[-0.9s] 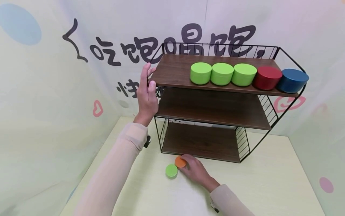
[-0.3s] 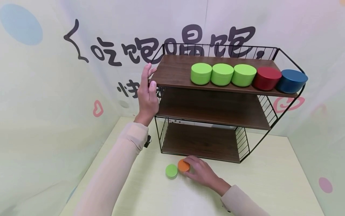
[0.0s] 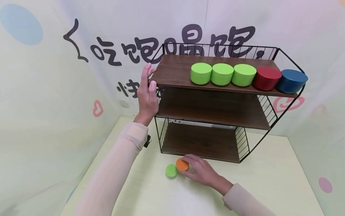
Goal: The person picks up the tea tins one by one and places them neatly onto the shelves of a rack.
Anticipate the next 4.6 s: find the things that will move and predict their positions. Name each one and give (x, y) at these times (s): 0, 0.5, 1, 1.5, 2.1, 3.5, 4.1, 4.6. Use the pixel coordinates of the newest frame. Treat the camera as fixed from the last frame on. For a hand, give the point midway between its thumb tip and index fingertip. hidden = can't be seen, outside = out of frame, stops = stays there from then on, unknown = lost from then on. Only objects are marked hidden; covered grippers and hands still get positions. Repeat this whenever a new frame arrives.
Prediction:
orange tea tin: (182, 165) (180, 158) (178, 153) (179, 143) (179, 128) (180, 72) stops
right hand: (177, 165) (175, 160) (174, 155) (175, 145) (174, 130) (175, 73) stops

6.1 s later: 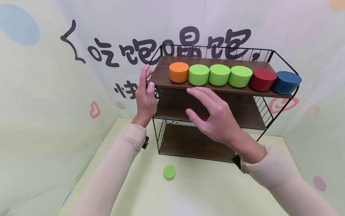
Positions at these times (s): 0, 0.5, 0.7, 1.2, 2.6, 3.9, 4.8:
right hand: (182, 101) (177, 118) (176, 124) (172, 137) (166, 165) (164, 173) (166, 167)

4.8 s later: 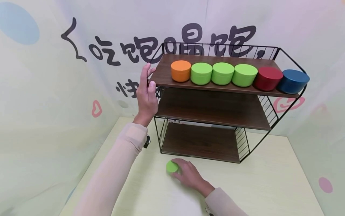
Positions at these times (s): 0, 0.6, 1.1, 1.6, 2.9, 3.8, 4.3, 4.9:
green tea tin: (172, 167) (173, 155) (170, 151) (168, 145) (166, 110) (161, 71) (158, 68) (159, 68)
right hand: (167, 167) (168, 156) (165, 152) (163, 146) (161, 112) (156, 73) (152, 67) (153, 68)

